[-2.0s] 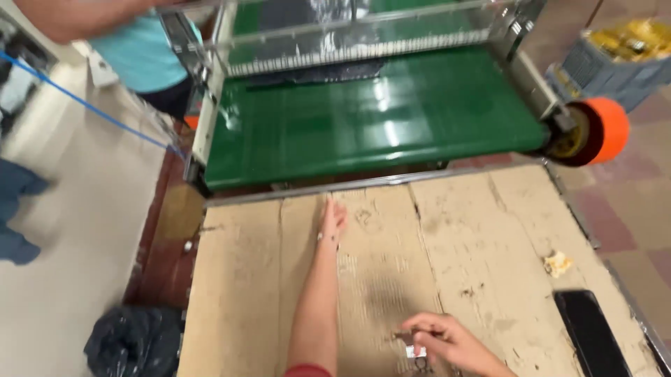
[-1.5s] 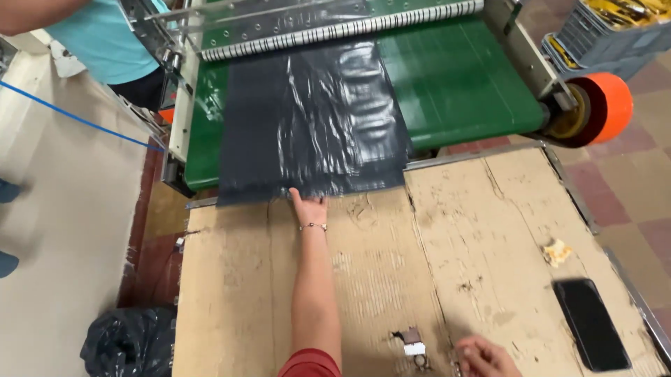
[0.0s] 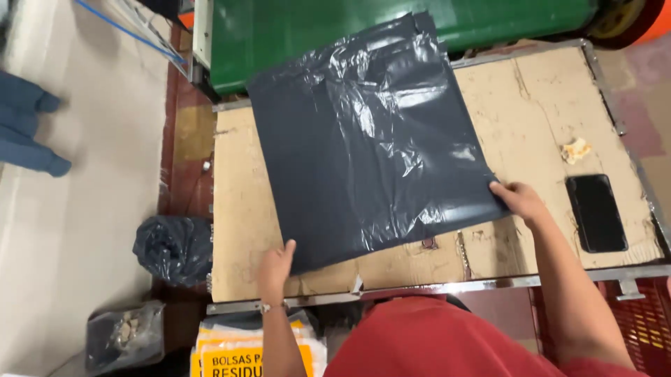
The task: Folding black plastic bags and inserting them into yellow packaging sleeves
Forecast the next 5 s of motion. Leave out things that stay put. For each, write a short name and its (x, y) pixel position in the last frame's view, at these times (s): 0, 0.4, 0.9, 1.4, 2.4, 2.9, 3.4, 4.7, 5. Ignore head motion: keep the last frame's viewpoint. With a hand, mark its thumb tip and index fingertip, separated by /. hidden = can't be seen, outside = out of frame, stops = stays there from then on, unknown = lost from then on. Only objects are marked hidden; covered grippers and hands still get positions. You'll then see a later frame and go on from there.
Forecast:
black plastic bag stack: (369, 147) (363, 147) (372, 138) (369, 100) (353, 101) (348, 106) (350, 141) (454, 114) (455, 227)
left hand: (295, 242)/(289, 263) (290, 261)/(286, 268) (383, 170)/(364, 141) (364, 132)/(355, 121) (307, 151)/(303, 132) (272, 119)/(266, 118) (320, 242)/(312, 223) (332, 230)/(328, 228) (387, 287)/(382, 273)
right hand: (489, 185)/(500, 192) (498, 218)/(504, 226) (447, 129)/(464, 107) (436, 89)/(449, 81) (432, 119)/(430, 97) (476, 76)/(478, 68) (470, 231)/(471, 212) (370, 230)/(370, 195) (374, 293)/(377, 279)

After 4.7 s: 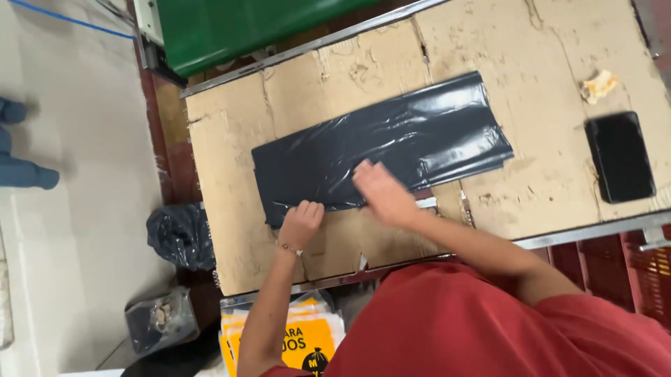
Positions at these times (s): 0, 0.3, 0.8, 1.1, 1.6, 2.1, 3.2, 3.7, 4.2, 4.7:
black plastic bag stack: (383, 147) (392, 200) (418, 172) (420, 175) (388, 215) (373, 189) (396, 220) (439, 235) (403, 182) (367, 221)
yellow packaging sleeve: (294, 351) (294, 351) (294, 351) (294, 351) (294, 351) (280, 362) (209, 275) (290, 170) (286, 166) (285, 157)
left hand: (322, 213)/(317, 212) (383, 267)/(377, 252) (358, 190)/(354, 192) (373, 172)/(355, 166) (354, 264)/(342, 253) (344, 361)/(330, 358) (252, 253)/(250, 262) (343, 190)/(343, 191) (333, 229)/(306, 212) (304, 238)/(290, 227)
right hand: (359, 211)/(354, 174) (371, 273)/(373, 258) (437, 228)/(435, 219) (452, 234)/(455, 231) (438, 161)/(448, 167) (399, 186)/(404, 180) (435, 220)/(438, 221) (485, 233)/(484, 233) (443, 182)/(443, 182) (364, 148)/(368, 143)

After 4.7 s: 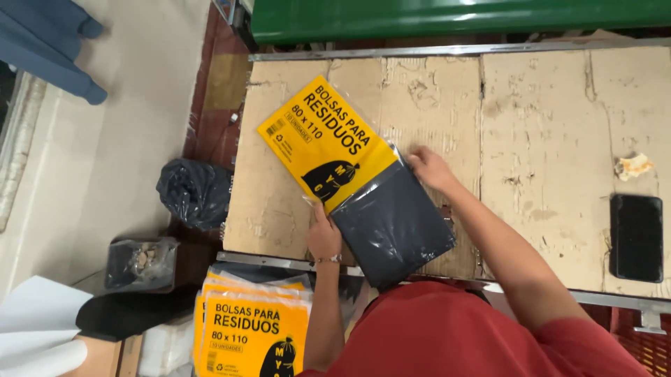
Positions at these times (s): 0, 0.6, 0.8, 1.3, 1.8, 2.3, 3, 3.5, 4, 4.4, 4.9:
black plastic bag stack: (390, 222) (418, 262) (420, 253) hidden hidden hidden hidden hidden hidden hidden hidden
yellow packaging sleeve: (327, 143) (393, 193) (407, 182) (427, 172) (445, 229) outside outside outside hidden hidden hidden
left hand: (326, 218)/(317, 204) (368, 279)/(373, 257) (368, 245)/(373, 227) (404, 250)/(410, 245) (388, 273)/(392, 256) (552, 315)/(554, 321) (597, 329)/(599, 335) (462, 300)/(472, 302) (369, 270)/(374, 272) (357, 208)/(356, 207) (358, 205)/(355, 207)
right hand: (408, 155)/(411, 153) (464, 243)/(470, 252) (468, 238)/(473, 251) (442, 257)/(417, 262) (528, 285)/(502, 257) outside outside (538, 287)/(543, 299) (459, 218)/(481, 196) (457, 219)/(477, 197) (458, 217)/(474, 196)

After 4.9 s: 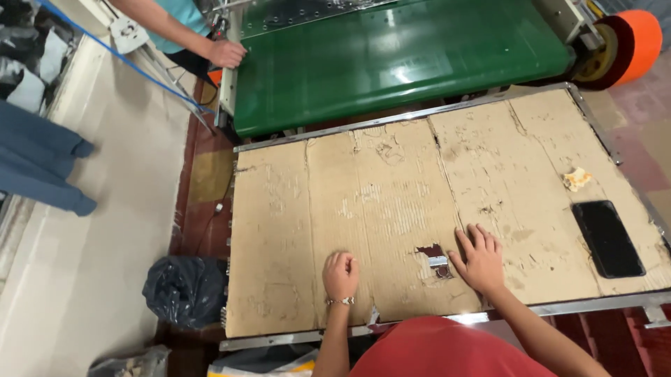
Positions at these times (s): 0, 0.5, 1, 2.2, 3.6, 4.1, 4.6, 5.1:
black plastic bag stack: (320, 8) (320, 8) (320, 8) (320, 8) (377, 178) (378, 187) (383, 191) (382, 192)
left hand: (354, 259)/(352, 261) (352, 258)/(353, 260) (352, 256)/(352, 261) (330, 119)/(346, 122) (293, 204)/(278, 203) (296, 312)/(295, 328) (384, 202)/(368, 177) (346, 167)/(351, 160)
right hand: (448, 252)/(456, 229) (449, 250)/(457, 227) (450, 249)/(458, 227) (451, 246)/(463, 222) (467, 174)/(472, 177) (500, 250)/(510, 262) (443, 153)/(460, 137) (432, 123)/(436, 116)

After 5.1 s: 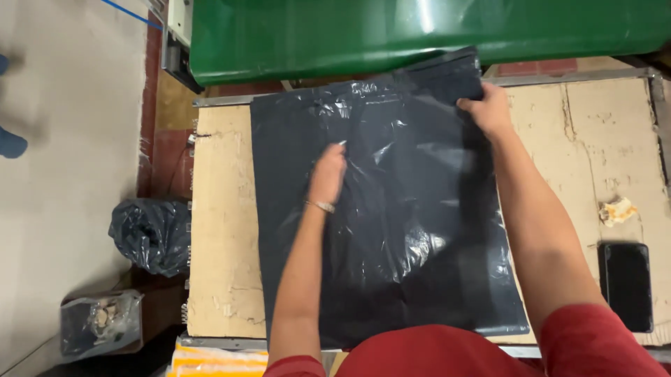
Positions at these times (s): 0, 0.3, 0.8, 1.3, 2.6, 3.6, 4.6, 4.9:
black plastic bag stack: (380, 209) (385, 228) (388, 232) (382, 212) (389, 230) (413, 233) (418, 259) (403, 232)
left hand: (337, 153)/(344, 143) (249, 162)/(276, 158) (270, 174)/(269, 151) (241, 187)/(240, 193) (364, 234)/(344, 201) (341, 233)/(343, 230) outside/(338, 370) outside
right hand: (457, 101)/(465, 91) (481, 165)/(482, 160) (479, 149)/(477, 127) (523, 152)/(525, 155) (403, 221)/(419, 190) (427, 298)/(418, 300) (445, 255)/(453, 256) (421, 264)/(421, 253)

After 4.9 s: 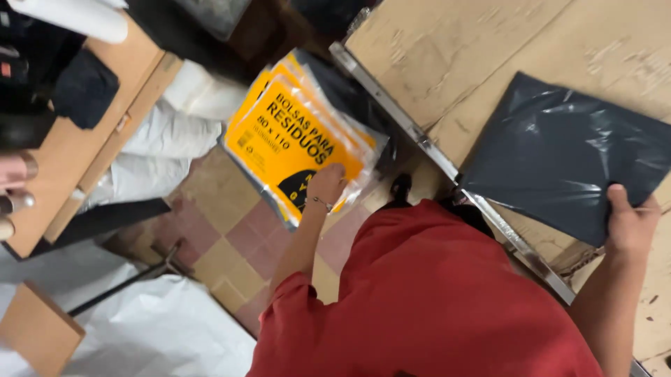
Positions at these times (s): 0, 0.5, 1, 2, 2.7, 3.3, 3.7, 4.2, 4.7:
black plastic bag stack: (566, 155) (566, 153) (568, 159) (575, 237) (583, 246) (591, 192) (594, 166) (548, 151) (522, 226)
yellow packaging sleeve: (291, 145) (292, 145) (291, 135) outside outside (660, 3) outside (621, 0) (597, 153)
left hand: (345, 179)/(342, 177) (331, 180)/(329, 181) (279, 157)/(286, 149) (590, 123)/(606, 105) (626, 106)/(621, 110) (537, 101)/(544, 82) (514, 97)/(516, 97) (502, 96)/(514, 82) (461, 192)/(480, 180)
right hand: (613, 185)/(619, 178) (613, 181)/(616, 179) (616, 186)/(619, 177) (618, 287)/(622, 280) (634, 299)/(636, 286) (603, 242)/(613, 241) (567, 222)/(551, 226) (658, 98)/(644, 103) (584, 250)/(573, 266)

